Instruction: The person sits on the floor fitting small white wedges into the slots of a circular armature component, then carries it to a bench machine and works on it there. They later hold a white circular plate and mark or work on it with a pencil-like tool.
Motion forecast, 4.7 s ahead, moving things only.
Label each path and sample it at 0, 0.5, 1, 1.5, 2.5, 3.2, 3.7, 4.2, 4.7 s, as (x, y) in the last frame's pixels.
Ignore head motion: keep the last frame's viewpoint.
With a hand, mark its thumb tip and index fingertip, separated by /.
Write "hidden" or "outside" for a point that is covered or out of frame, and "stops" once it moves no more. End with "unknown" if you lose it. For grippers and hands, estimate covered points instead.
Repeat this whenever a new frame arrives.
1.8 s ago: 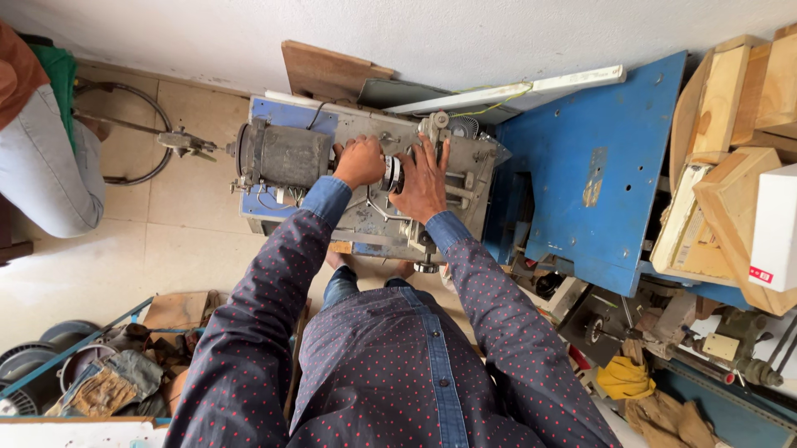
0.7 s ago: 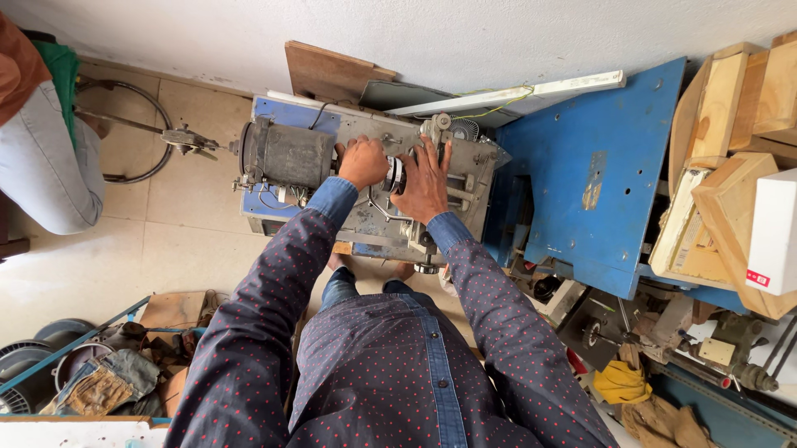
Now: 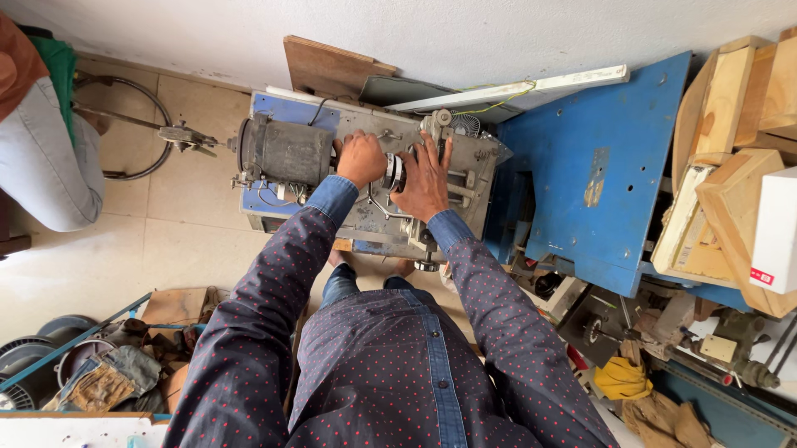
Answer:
small metal winding former with round base: (395, 172) (394, 173) (390, 189) (391, 208) (372, 306) (461, 331) (464, 311) (406, 313) (336, 322)
left hand: (390, 145)/(377, 136) (364, 220)/(357, 217) (399, 184)/(401, 175) (401, 196)/(398, 183) (357, 285)/(370, 285) (455, 307)/(459, 298) (453, 296)/(459, 299) (388, 327)/(390, 312) (328, 333)/(320, 336)
right hand: (385, 182)/(390, 139) (386, 184)/(393, 147) (381, 199)/(397, 165) (393, 226)/(394, 163) (403, 314)/(385, 291) (468, 343)/(448, 317) (461, 330)/(455, 292) (405, 333)/(390, 300) (370, 284)/(370, 242)

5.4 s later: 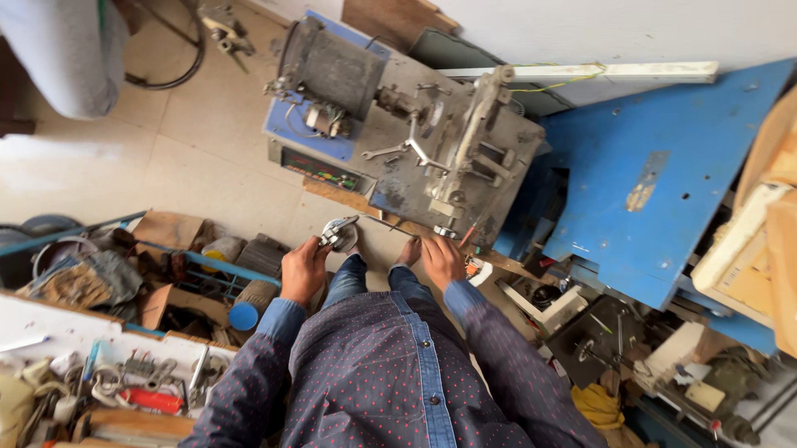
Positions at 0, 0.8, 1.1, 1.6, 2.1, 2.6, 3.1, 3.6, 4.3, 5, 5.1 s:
small metal winding former with round base: (339, 234) (400, 194) (410, 199) hidden hidden hidden hidden (404, 202) (337, 333) (407, 248) (428, 236)
steel ruler: (394, 228) (518, 342) (558, 358) (596, 319) (601, 311) hidden hidden hidden hidden hidden hidden
blue and grey machine cabinet door: hidden hidden hidden hidden hidden hidden hidden hidden (403, 226) (451, 272) (450, 272)
left hand: (331, 243)/(321, 246) (401, 200)/(394, 198) (403, 212)/(393, 196) (409, 275)/(391, 273) (414, 285)/(396, 281) (404, 299)/(387, 295) (414, 236)/(398, 218) (393, 203)/(399, 193) (334, 337)/(327, 342) (405, 244)/(395, 244) (426, 229)/(414, 233)
right hand: (418, 238)/(418, 230) (508, 351)/(510, 349) (556, 356)/(561, 347) (602, 312)/(605, 304) (605, 301)/(619, 296) (599, 281)/(600, 282) (605, 294)/(613, 290) (442, 293)/(449, 264) (393, 249)/(411, 210) (438, 284)/(435, 271) (440, 286)/(436, 269)

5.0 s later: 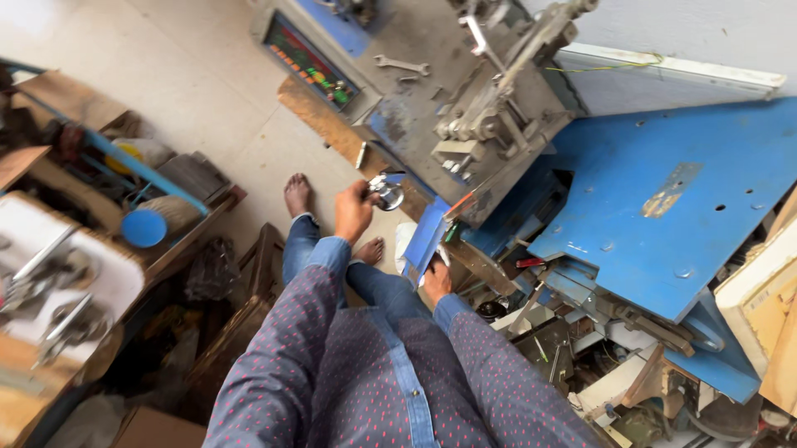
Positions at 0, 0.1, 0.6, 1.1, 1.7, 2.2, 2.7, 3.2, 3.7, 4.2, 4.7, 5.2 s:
small metal winding former with round base: (386, 190) (412, 187) hidden hidden hidden hidden hidden hidden hidden hidden hidden hidden
large metal winding former with white disc and wings: (52, 268) (52, 268) (52, 268) (52, 268) (52, 268) (52, 268) (52, 268) (51, 253) (320, 189) (426, 192) (455, 171) (466, 197)
blue and grey machine cabinet door: (426, 238) (426, 237) (427, 237) (410, 218) (399, 164) (404, 174) (404, 174) (404, 174) hidden hidden hidden hidden
left hand: (385, 185)/(372, 182) (412, 179)/(397, 179) (452, 171)/(449, 162) (434, 175)/(443, 165) (229, 292)/(227, 283) (36, 336)/(4, 319) (21, 308)/outside (4, 259)/(9, 263) (292, 176)/(287, 165) (419, 135)/(422, 131) (451, 239)/(433, 142) (481, 255)/(467, 170)
right hand: (412, 243)/(411, 229) (413, 246)/(413, 226) (419, 233)/(411, 227) (395, 207)/(384, 207) (385, 152)/(384, 136) (379, 238)/(377, 215) (382, 245)/(381, 221) (386, 252)/(383, 228) (382, 196)/(345, 163) (453, 206)/(431, 197) (486, 193)/(462, 182) (496, 214)/(470, 200)

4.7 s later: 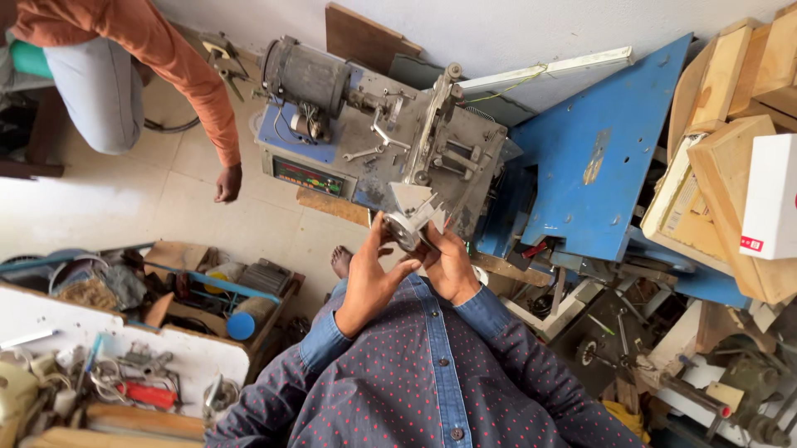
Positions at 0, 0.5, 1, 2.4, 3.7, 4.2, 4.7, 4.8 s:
large metal winding former with white disc and wings: (411, 217) (424, 230) (409, 244) (377, 244) (395, 264) (430, 258) (427, 251) (420, 252)
left hand: (416, 263)/(381, 210) (439, 266)/(404, 219) (386, 253)/(403, 212) (343, 263)/(359, 211) (381, 293)/(377, 223) (184, 157)/(189, 145) (123, 155)/(142, 152) (169, 167)/(185, 165)
right hand: (434, 224)/(418, 222) (449, 233)/(430, 231) (423, 249)/(421, 225) (383, 243)/(378, 243) (420, 264)/(403, 241) (451, 257)/(436, 236) (445, 254)/(431, 235) (438, 256)/(427, 234)

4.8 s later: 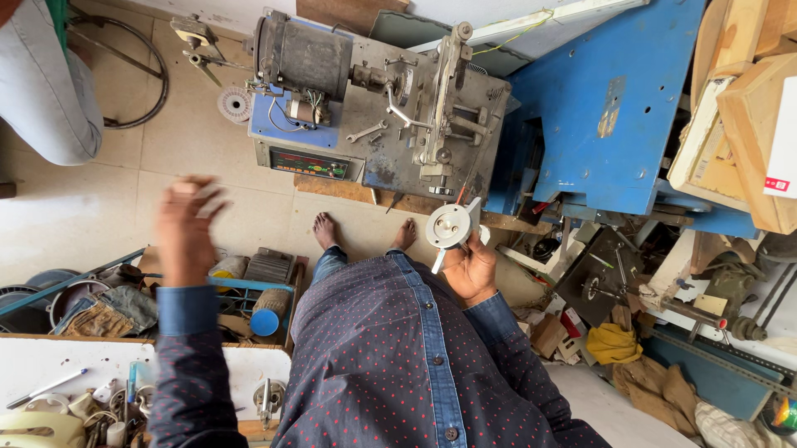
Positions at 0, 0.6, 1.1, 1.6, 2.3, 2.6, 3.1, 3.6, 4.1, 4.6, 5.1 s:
large metal winding former with white disc and wings: (451, 228) (437, 232) (437, 234) (435, 232) (421, 225) (396, 217) (368, 223) (363, 225) (365, 225) (363, 227) (370, 226)
left hand: (180, 182)/(195, 175) (436, 272)/(423, 210) (440, 269)/(430, 202) (439, 268)/(429, 201) (426, 258)/(413, 194) (400, 249)/(386, 190) (369, 259)/(348, 185) (364, 260)/(337, 184) (369, 256)/(332, 193) (369, 259)/(329, 196) (374, 259)/(342, 193)
right hand: (475, 231)/(458, 210) (465, 225)/(443, 208) (465, 228)/(445, 210) (462, 229)/(440, 213) (449, 220)/(429, 205) (423, 215)/(404, 202) (392, 243)/(366, 216) (382, 246)/(363, 220) (378, 249)/(368, 229) (375, 251)/(366, 229) (384, 252)/(373, 221)

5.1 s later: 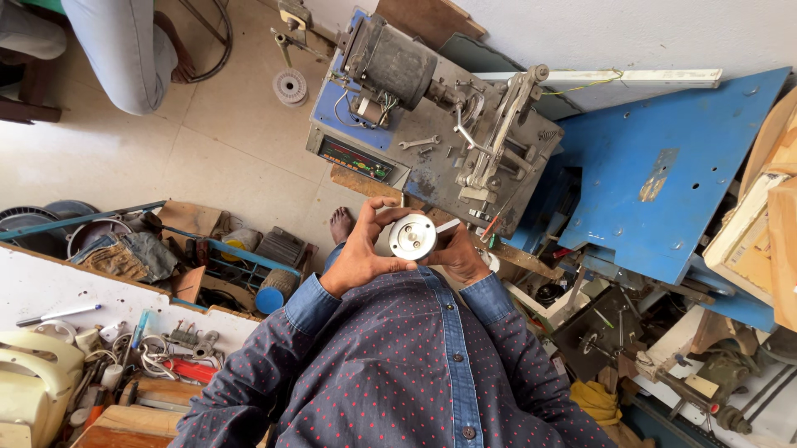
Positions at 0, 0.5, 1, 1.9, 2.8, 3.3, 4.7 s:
large metal winding former with white disc and wings: (413, 238) (417, 236) (424, 236) stops
left hand: (413, 270)/(397, 200) (417, 270)/(402, 200) (425, 270)/(407, 201) (429, 266)/(416, 200) (423, 253)/(409, 205) (432, 264)/(409, 200) (416, 272)/(398, 204)
right hand: (420, 265)/(415, 233) (424, 265)/(417, 233) (430, 264)/(419, 230) (442, 256)/(430, 234) (441, 250)/(433, 234) (447, 246)/(427, 230) (445, 252)/(426, 231)

